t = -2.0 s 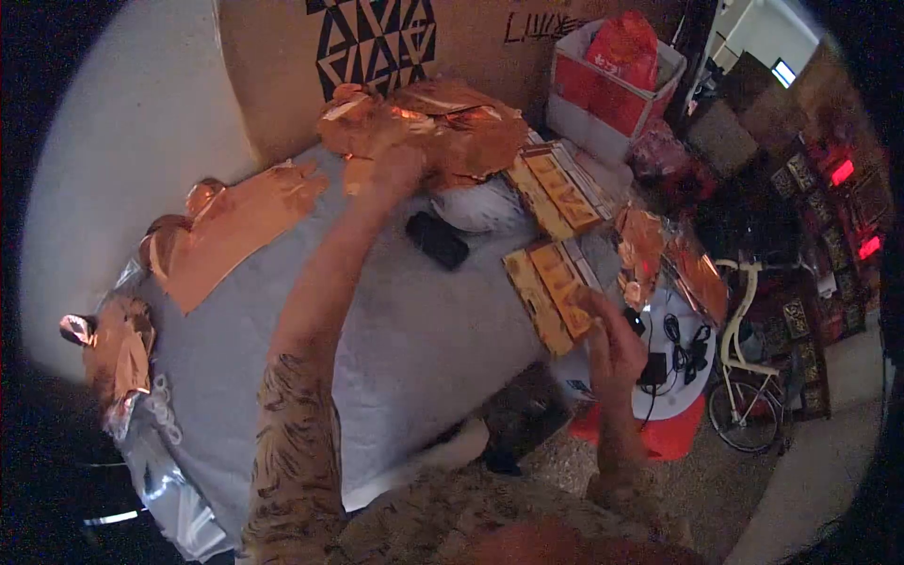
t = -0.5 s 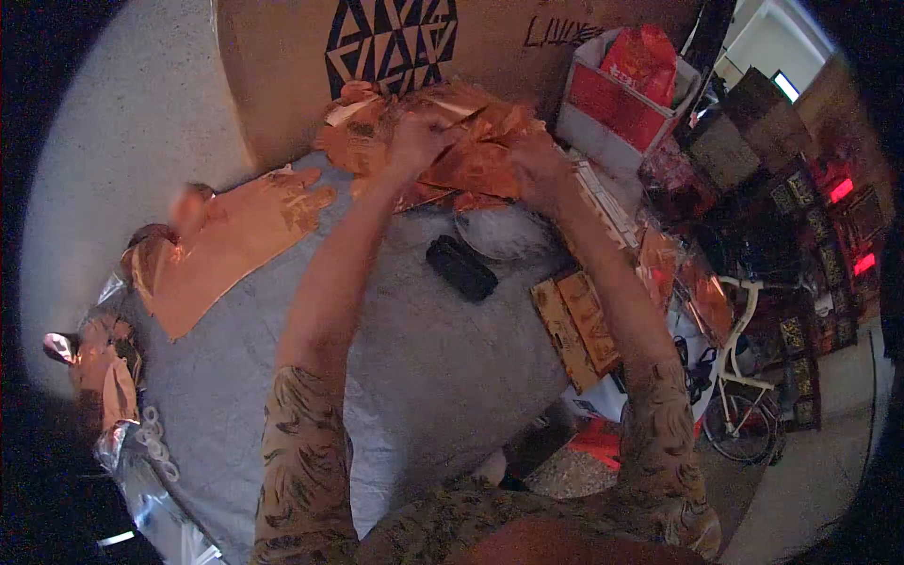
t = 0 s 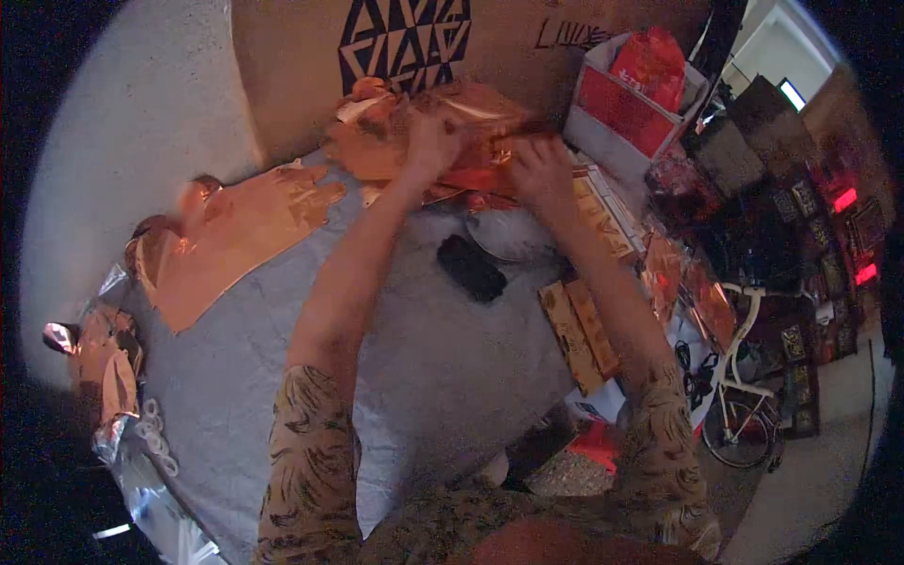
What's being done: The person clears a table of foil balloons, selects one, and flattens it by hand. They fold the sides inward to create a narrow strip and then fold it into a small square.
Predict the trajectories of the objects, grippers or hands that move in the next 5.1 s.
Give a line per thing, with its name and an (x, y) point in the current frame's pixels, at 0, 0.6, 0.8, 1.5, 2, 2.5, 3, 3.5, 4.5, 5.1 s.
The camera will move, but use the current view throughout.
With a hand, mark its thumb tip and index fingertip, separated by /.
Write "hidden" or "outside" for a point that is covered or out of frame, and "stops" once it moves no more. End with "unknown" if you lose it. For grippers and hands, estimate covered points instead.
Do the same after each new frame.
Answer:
copper foil letter A balloon: (445, 127) (440, 116) (398, 63) (254, 316) (323, 400) (309, 400) stops
copper foil letter balloon: (109, 364) (109, 364) (109, 364) (109, 364) (109, 364) (109, 364) (105, 364) (95, 369) stops
left hand: (471, 133)/(457, 131) (466, 82)/(462, 80) outside (258, 453)/(250, 443) (335, 550)/(337, 538) (184, 501)/(178, 489) (117, 420)/(114, 407) (101, 398)/(100, 395) (112, 421)/(109, 411) (96, 390)/(96, 383)
right hand: (513, 177)/(509, 164) (458, 167)/(458, 137) (451, 165)/(453, 126) (384, 296)/(365, 241) (331, 444)/(294, 420) (302, 421)/(274, 389) (250, 436)/(218, 400) (118, 390)/(91, 363) (95, 356)/(96, 345) (95, 359)/(98, 349)

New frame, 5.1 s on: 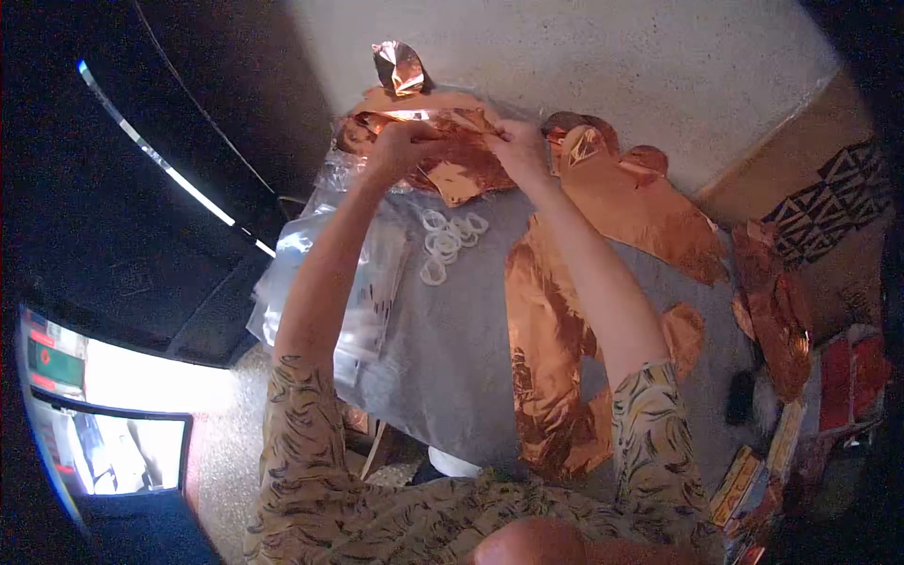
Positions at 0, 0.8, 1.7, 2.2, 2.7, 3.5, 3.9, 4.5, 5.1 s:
copper foil letter balloon: (431, 120) (428, 96) (801, 264) (697, 486) (640, 433) (609, 446) (578, 455) stops
left hand: (444, 145)/(440, 139) (437, 131)/(427, 107) (573, 235)/(558, 270) (611, 274)/(641, 317) (641, 308)/(627, 307) (576, 313)/(576, 279) (550, 350)/(545, 307) (552, 348)/(545, 303) (550, 321)/(547, 287)
right hand: (482, 132)/(489, 131) (502, 98)/(502, 90) unknown

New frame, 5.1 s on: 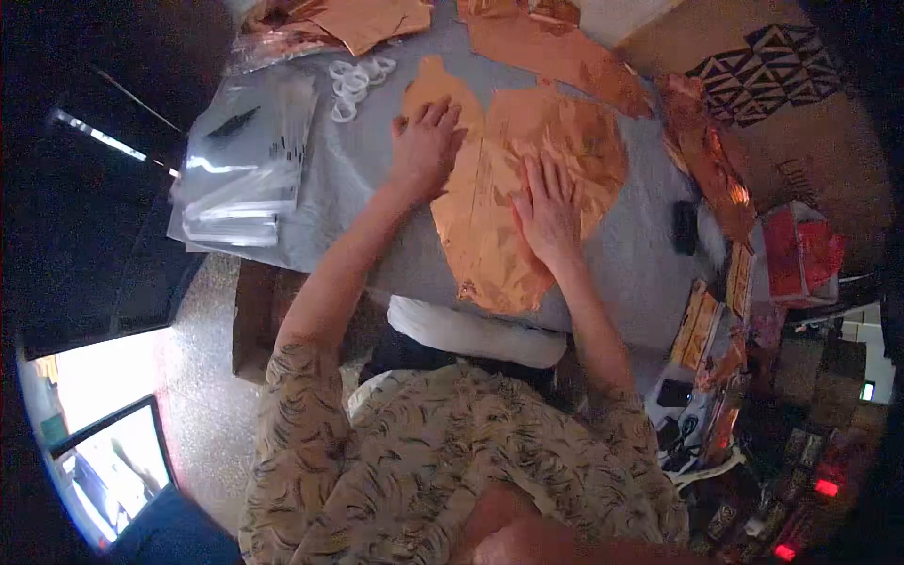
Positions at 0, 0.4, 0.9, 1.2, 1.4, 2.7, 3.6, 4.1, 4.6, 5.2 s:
copper foil letter L balloon: (551, 51) (551, 51) (551, 51) (551, 51) (551, 51) (551, 51) (551, 51) (551, 51) (551, 51) (572, 53)
left hand: (466, 135)/(458, 104) (506, 109)/(482, 100) (519, 105)/(509, 78) (531, 113)/(518, 65) (527, 118)/(525, 79) (494, 95)/(488, 75) (470, 159)/(470, 128) (470, 159)/(470, 127) (466, 150)/(467, 124) (581, 89)/(582, 84)
right hand: (515, 196)/(531, 157) (516, 195)/(532, 156) (515, 194)/(533, 157) (517, 195)/(533, 157) (517, 195)/(533, 157) (516, 194)/(533, 157) (518, 193)/(531, 156) (518, 198)/(534, 159) (521, 196)/(540, 159) (625, 183)/(639, 159)

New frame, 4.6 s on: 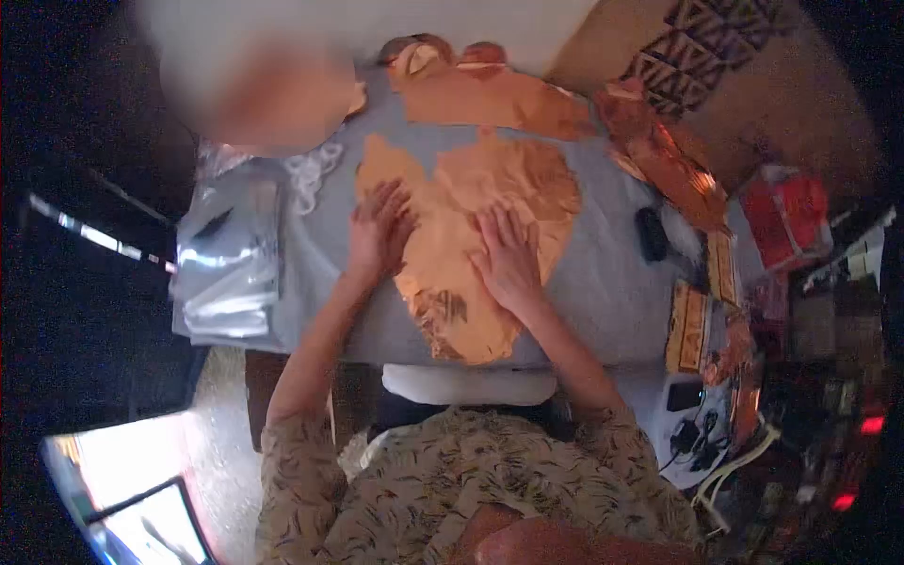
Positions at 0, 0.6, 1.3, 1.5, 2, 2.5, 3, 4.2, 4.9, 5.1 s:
copper foil letter L balloon: (483, 99) (499, 96) (504, 92) (503, 91) (500, 87) (485, 71) outside (591, 87) (488, 256) (483, 253)
left hand: (416, 221)/(411, 196) (518, 128)/(519, 123) (524, 121)/(521, 116) (523, 112)/(516, 110) (526, 102)/(514, 102) (513, 52)/(509, 49) outside (448, 127)/(447, 117) (445, 167)/(441, 150) (419, 181)/(424, 165)
right hand: (475, 251)/(485, 212) (573, 212)/(581, 185) (577, 157)/(580, 136) (579, 147)/(581, 126) (549, 132)/(553, 122) (486, 100)/(482, 87) (483, 105)/(479, 93) (693, 126)/(684, 83) (493, 338)/(485, 320) (501, 346)/(491, 315)

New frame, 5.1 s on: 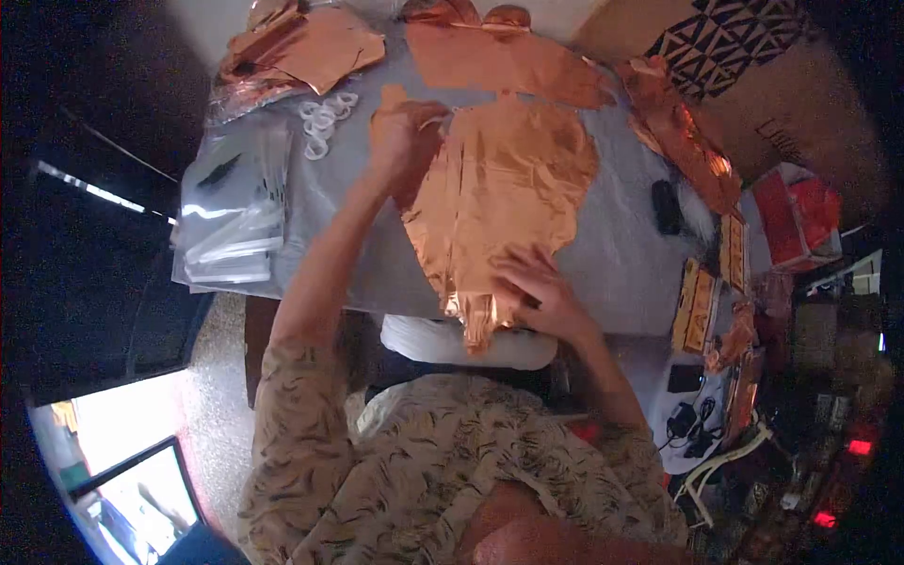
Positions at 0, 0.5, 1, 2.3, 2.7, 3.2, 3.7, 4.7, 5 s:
copper foil letter A balloon: (431, 212) (431, 212) (431, 212) (431, 212) (431, 212) (423, 186) (414, 188) (470, 182) (472, 182)
left hand: (437, 129)/(443, 114) (449, 198)/(451, 175) (448, 198)/(451, 178) (451, 207)/(449, 182) (394, 186)/(379, 177) (421, 193)/(389, 192) (419, 176)/(401, 171) (451, 174)/(459, 146) (461, 181)/(472, 151)
right hand: (510, 301)/(502, 268) (497, 228)/(499, 190) (496, 223)/(493, 186) (491, 225)/(491, 188) (491, 227)/(494, 189) (490, 228)/(497, 190) stops

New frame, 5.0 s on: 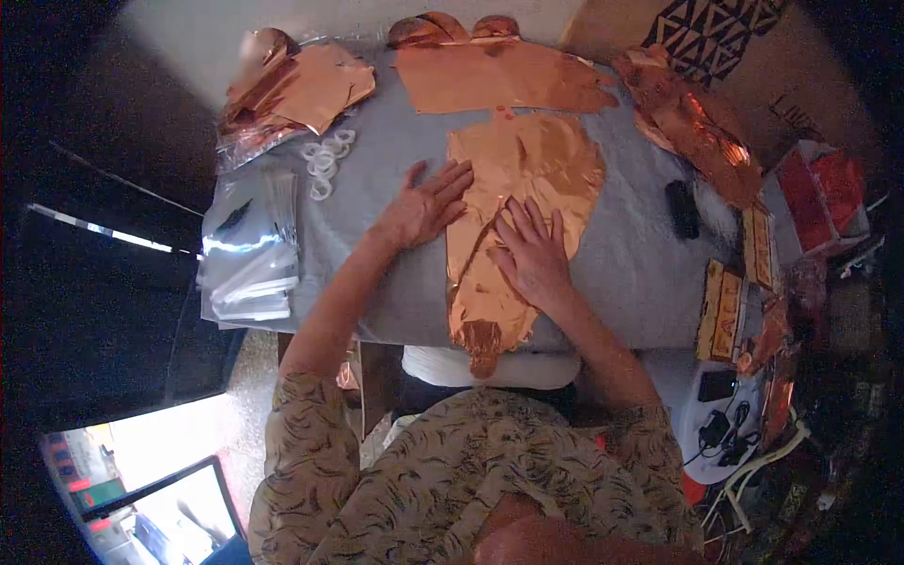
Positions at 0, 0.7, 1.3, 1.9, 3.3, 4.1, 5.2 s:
copper foil letter A balloon: (477, 205) (459, 234) (449, 248) (455, 251) (497, 237) (503, 226) (489, 217)
copper foil letter L balloon: (525, 209) (525, 209) (525, 209) (525, 209) (525, 209) (529, 232) (518, 240)
left hand: (461, 208)/(469, 176) (462, 217)/(475, 182) (469, 239)/(474, 185) (473, 252)/(480, 186) (505, 200)/(502, 162) (509, 202)/(516, 165) (507, 202)/(514, 167)
right hand: (494, 253)/(500, 219) (473, 302)/(467, 274) (469, 351)/(449, 327) (470, 362)/(447, 338) (473, 358)/(449, 329) (569, 147)/(581, 144) (557, 164)/(549, 135)

